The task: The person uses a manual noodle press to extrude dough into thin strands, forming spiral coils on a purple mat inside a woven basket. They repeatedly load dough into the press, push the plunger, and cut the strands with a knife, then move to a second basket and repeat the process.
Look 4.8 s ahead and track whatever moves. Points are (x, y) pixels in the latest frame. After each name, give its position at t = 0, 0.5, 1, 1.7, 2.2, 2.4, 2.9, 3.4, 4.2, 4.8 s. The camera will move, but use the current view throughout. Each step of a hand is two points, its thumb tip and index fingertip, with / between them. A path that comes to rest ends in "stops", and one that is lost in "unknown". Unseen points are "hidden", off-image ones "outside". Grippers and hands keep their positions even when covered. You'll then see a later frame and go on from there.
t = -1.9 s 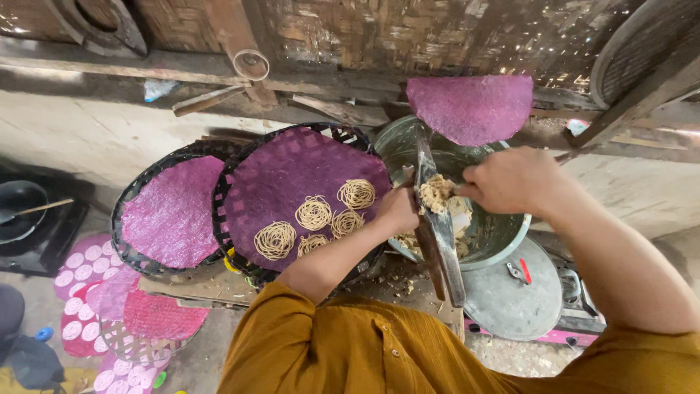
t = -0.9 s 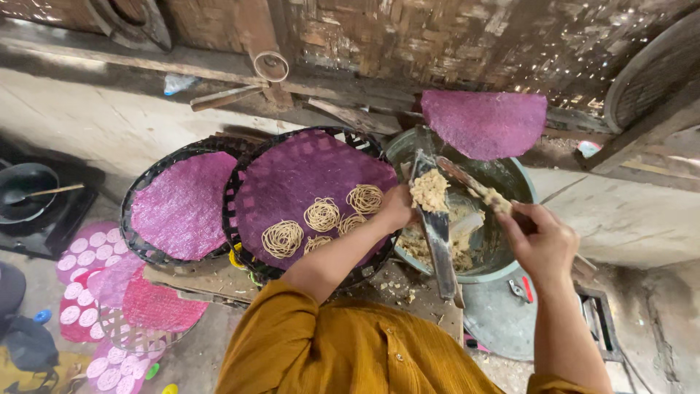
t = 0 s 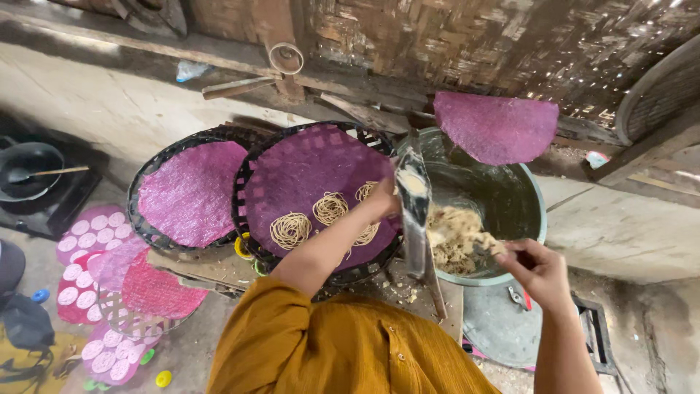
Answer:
black noodle press barrel with handles: (412, 195) (342, 163) (314, 207) (287, 172) (281, 198) (290, 183) (299, 184) (293, 177) (303, 179) (328, 176)
wooden press plunger: (431, 268) (419, 233) (388, 199) (307, 154) (328, 156) (326, 146) (323, 159) (316, 158) (325, 165) (350, 160)
wooden-handled dough knife: (494, 246) (472, 262) stops
left hand: (413, 199)/(413, 186) (379, 200)/(384, 177) (327, 219)/(333, 189) (302, 183)/(300, 159) (187, 151)/(213, 42) (234, 129)/(237, 57) (197, 114)/(224, 99) (178, 112)/(194, 94) (208, 105)/(227, 98) (241, 91)/(260, 94)
right hand: (501, 256)/(506, 248) (460, 239)/(390, 237) (377, 233)/(406, 160) (340, 212)/(331, 162) (408, 192)/(347, 216) (379, 178)/(340, 193) (380, 188)/(369, 193) (388, 199)/(380, 202) (381, 202)/(376, 200) (399, 189)/(393, 198)

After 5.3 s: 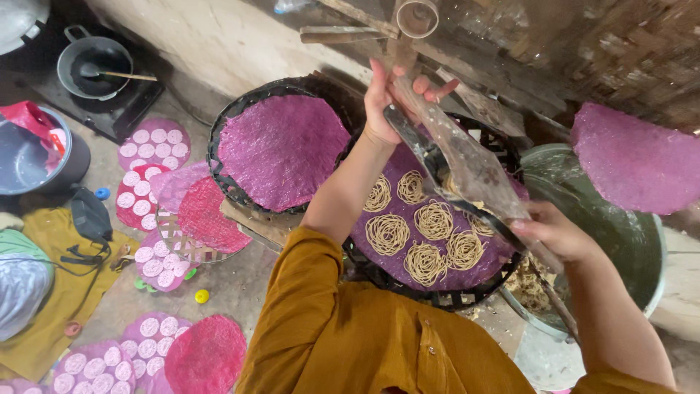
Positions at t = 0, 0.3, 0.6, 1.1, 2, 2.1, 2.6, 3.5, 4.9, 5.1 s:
black noodle press barrel with handles: (441, 175) (430, 168) (436, 187) (473, 166) (470, 178) (471, 167) (461, 195) (502, 168) (531, 183) (561, 210)
wooden press plunger: (472, 170) (462, 158) (468, 182) (505, 159) (502, 178) (505, 166) (489, 186) (531, 164) (562, 183) (590, 206)
left hand: (369, 58)/(398, 73) (348, 41)/(381, 61) (370, 73)/(397, 92) (418, 36)/(476, 21) (409, 57)/(458, 48) (408, 47)/(461, 37) (405, 72)/(450, 68) (452, 47)/(496, 39) (482, 60)/(534, 66) (533, 226)/(549, 182)
right hand: (516, 227)/(500, 216) (498, 217)/(486, 205) (504, 234)/(492, 225) (540, 210)/(519, 210) (532, 224)/(523, 223) (535, 216)/(528, 210) (514, 232)/(508, 231) (560, 199)/(554, 199) (584, 233)/(571, 234) (595, 265)/(571, 255)

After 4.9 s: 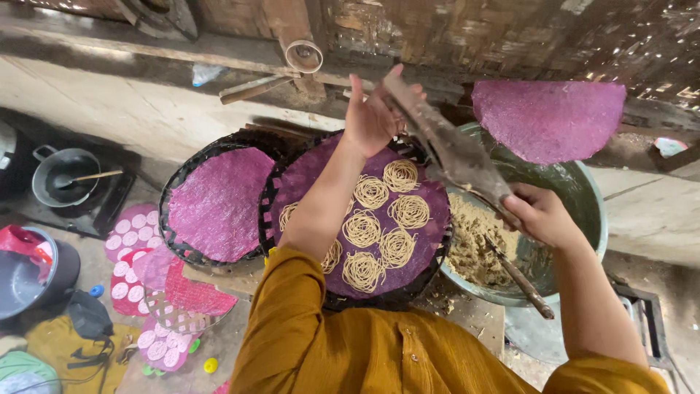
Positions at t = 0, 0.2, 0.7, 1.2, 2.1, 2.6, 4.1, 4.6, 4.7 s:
black noodle press barrel with handles: (440, 166) (481, 182) (528, 282) (482, 260) (387, 252) (389, 253) (455, 224) (466, 210) (465, 207)
wooden press plunger: (465, 159) (503, 171) (514, 317) (631, 286) (448, 273) (441, 269) (467, 259) (477, 272) (477, 260)
wooden-handled dough knife: (518, 278) (518, 278) (518, 278) (518, 278) (528, 252) (493, 259) (581, 206) (585, 173) (557, 184)
left hand: (349, 76)/(400, 67) (454, 205)/(456, 161) (512, 284)/(504, 280) (474, 265)/(474, 245) (401, 234)/(415, 217) (392, 247)/(402, 230) (458, 229)/(460, 207) (468, 208)/(465, 187) (463, 201)/(458, 181)
right hand: (507, 197)/(500, 202) (526, 224)/(507, 222) (536, 288)/(541, 270) outside (544, 264)/(541, 260) (502, 267)/(500, 263) (621, 241)/(612, 216) (535, 215)/(533, 206) (539, 215)/(536, 207)

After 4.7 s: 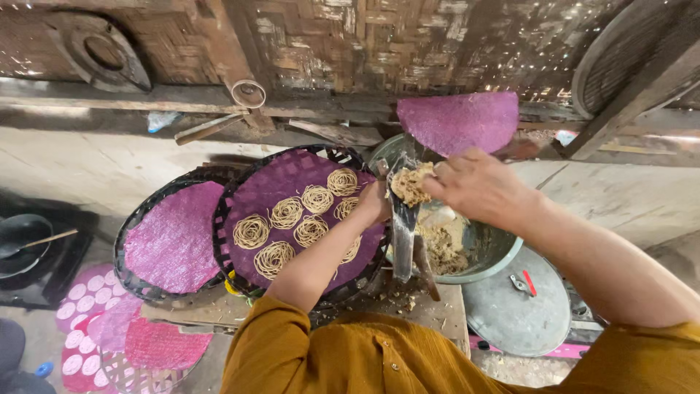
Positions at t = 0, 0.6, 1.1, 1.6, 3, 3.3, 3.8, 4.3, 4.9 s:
black noodle press barrel with handles: (405, 206) (416, 207) (382, 201) (405, 207) (396, 204) (403, 204) (405, 211) (410, 198) (417, 203)
wooden press plunger: (423, 252) (430, 257) (415, 236) (420, 246) (412, 245) (419, 243) (417, 258) (429, 251) (437, 257)
wooden-handled dough knife: (465, 166) (472, 173) (493, 165) (480, 166) (449, 180) (476, 161) (481, 171) (460, 212) (476, 217)
left hand: (402, 200)/(396, 184) (411, 202)/(406, 193) (397, 195)/(395, 171) (396, 202)/(397, 186) (392, 200)/(391, 188) (402, 202)/(393, 190) (407, 203)/(404, 192) (409, 196)/(401, 182) (414, 193)/(407, 181)
right hand: (446, 186)/(445, 182) (465, 181)/(473, 174) (492, 173)/(504, 163) (488, 172)/(490, 164) (451, 184)/(453, 177) (489, 169)/(493, 157) (448, 196)/(443, 192) (466, 224)/(472, 215) (480, 224)/(492, 216)

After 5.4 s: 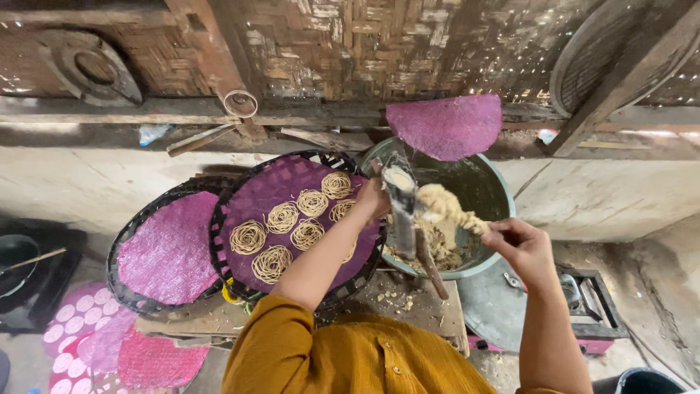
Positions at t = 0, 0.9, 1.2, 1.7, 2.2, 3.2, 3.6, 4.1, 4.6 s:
black noodle press barrel with handles: (400, 195) (331, 223) (333, 225) (241, 282) (174, 321) (286, 250) (329, 223) (348, 242) (357, 250)
wooden press plunger: (423, 250) (416, 216) (357, 207) (237, 254) (114, 324) (218, 269) (376, 205) (390, 207) (380, 225)
wooden-handled dough knife: (476, 224) (470, 251) (468, 259) stops
black woven basket with purple mat and noodle coils: (297, 228) (297, 228) (297, 228) (297, 228) (303, 229) (253, 246) stops
left hand: (401, 194)/(392, 177) (352, 233)/(352, 206) (343, 235)/(340, 213) (253, 289)/(241, 250) (164, 301)/(164, 273) (240, 272)/(235, 254) (314, 240)/(322, 172) (300, 184)/(308, 119) (265, 162)/(288, 163)
right hand: (486, 234)/(490, 223) (410, 251)/(434, 185) (367, 265)/(372, 209) (370, 193)/(385, 164) (370, 277)/(369, 273) (378, 322)/(380, 314) (410, 269)/(378, 248) (453, 245)/(399, 264) (437, 262)/(418, 268)

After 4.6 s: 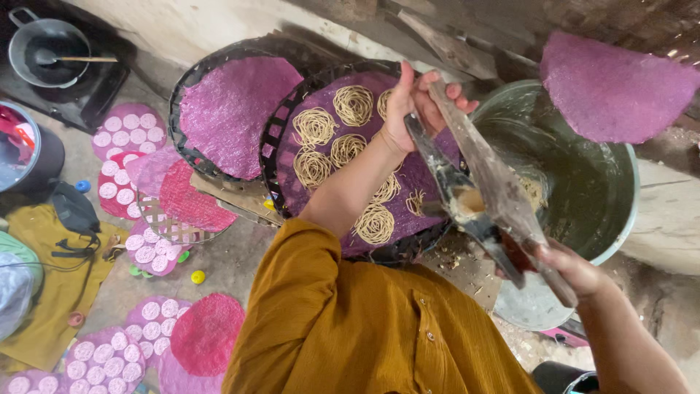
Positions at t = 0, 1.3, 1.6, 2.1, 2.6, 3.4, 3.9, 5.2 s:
black noodle press barrel with handles: (459, 202) (462, 195) (460, 154) (452, 127) (447, 123) (458, 146) hidden (559, 238)
wooden press plunger: (501, 188) (497, 188) (494, 146) (486, 119) (480, 119) (487, 148) hidden (591, 240)
left hand: (402, 59)/(436, 75) (421, 51)/(468, 57) outside outside outside outside (223, 136)/(211, 132) (255, 122)/(249, 124)
right hand: (540, 249)/(500, 238) (525, 254)/(503, 246) (527, 202)/(506, 199) (516, 175)/(509, 167) (511, 177)/(506, 166) (516, 207)/(505, 195) (569, 222)/(556, 205) (558, 276)/(543, 266)

